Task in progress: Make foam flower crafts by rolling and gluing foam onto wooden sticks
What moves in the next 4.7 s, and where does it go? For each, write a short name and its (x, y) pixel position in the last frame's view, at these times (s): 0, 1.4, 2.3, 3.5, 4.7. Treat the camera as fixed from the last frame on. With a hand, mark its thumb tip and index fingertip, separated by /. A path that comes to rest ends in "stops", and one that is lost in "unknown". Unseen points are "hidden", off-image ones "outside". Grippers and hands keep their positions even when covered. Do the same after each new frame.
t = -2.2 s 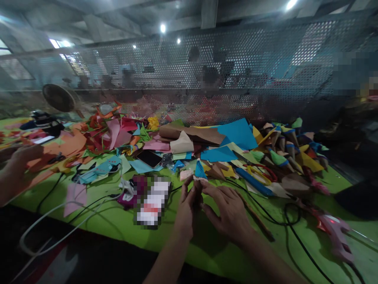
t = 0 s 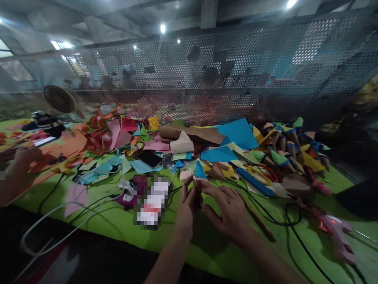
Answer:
left hand: (197, 186)/(192, 175) (196, 185)/(197, 183) (196, 184)/(202, 180) (193, 184)/(201, 182) unknown

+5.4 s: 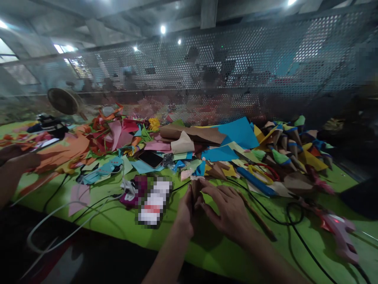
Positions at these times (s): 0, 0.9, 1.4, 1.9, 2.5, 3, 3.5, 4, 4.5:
brown foam cone with blue swirl top: (197, 186) (214, 172) (222, 177) (221, 175) (221, 175) (226, 173) (224, 173) (221, 172) (219, 172)
right hand: (204, 202)/(201, 194) (230, 176)/(226, 172) (231, 178)/(228, 176) (239, 174)/(239, 175) (235, 174)/(233, 177) (227, 177)/(232, 167) (225, 180)/(229, 169) (231, 176)/(222, 173) (225, 181)/(219, 175)

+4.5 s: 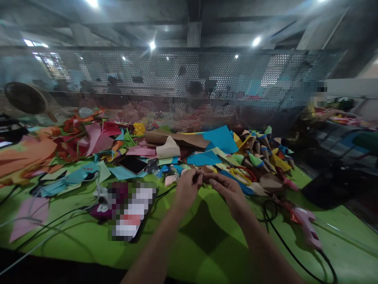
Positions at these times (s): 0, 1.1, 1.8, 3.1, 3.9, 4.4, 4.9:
brown foam cone with blue swirl top: (204, 174) (204, 174) (203, 175) (197, 164) (199, 169) stops
left hand: (200, 176)/(204, 177) (200, 174)/(202, 175) (203, 173)/(200, 180) (201, 169)/(200, 170) (199, 169)/(197, 167) (199, 168)/(198, 168) (199, 168)/(197, 170)
right hand: (209, 180)/(204, 176) (212, 178)/(205, 174) (202, 188)/(198, 175) (202, 170)/(203, 173) (209, 171)/(205, 165) (206, 177)/(199, 163) (204, 177)/(199, 163)

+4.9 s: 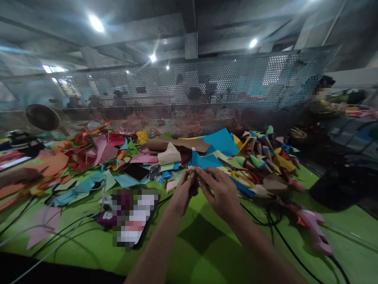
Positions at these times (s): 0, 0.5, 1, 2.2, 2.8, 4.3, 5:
brown foam cone with blue swirl top: (196, 173) (195, 171) (192, 170) (191, 170) stops
left hand: (196, 172)/(196, 174) (195, 171)/(197, 170) (192, 170)/(197, 168) (190, 169)/(195, 166) (188, 169)/(194, 167) stops
right hand: (202, 181)/(196, 168) (202, 181)/(195, 167) (201, 183)/(194, 167) (198, 183)/(195, 165) stops

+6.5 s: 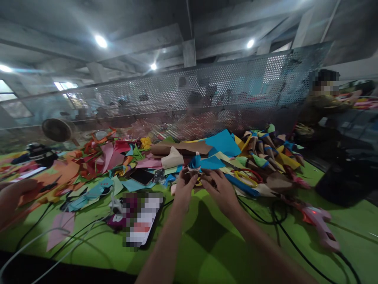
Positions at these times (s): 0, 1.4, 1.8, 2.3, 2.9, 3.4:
brown foam cone with blue swirl top: (195, 170) (201, 175) stops
left hand: (198, 175)/(192, 169) (201, 175)/(199, 175) (204, 177)/(200, 176) (202, 176)/(200, 175) (205, 178)/(200, 175) (201, 175)/(200, 174)
right hand: (203, 180)/(200, 172) (201, 183)/(202, 183) stops

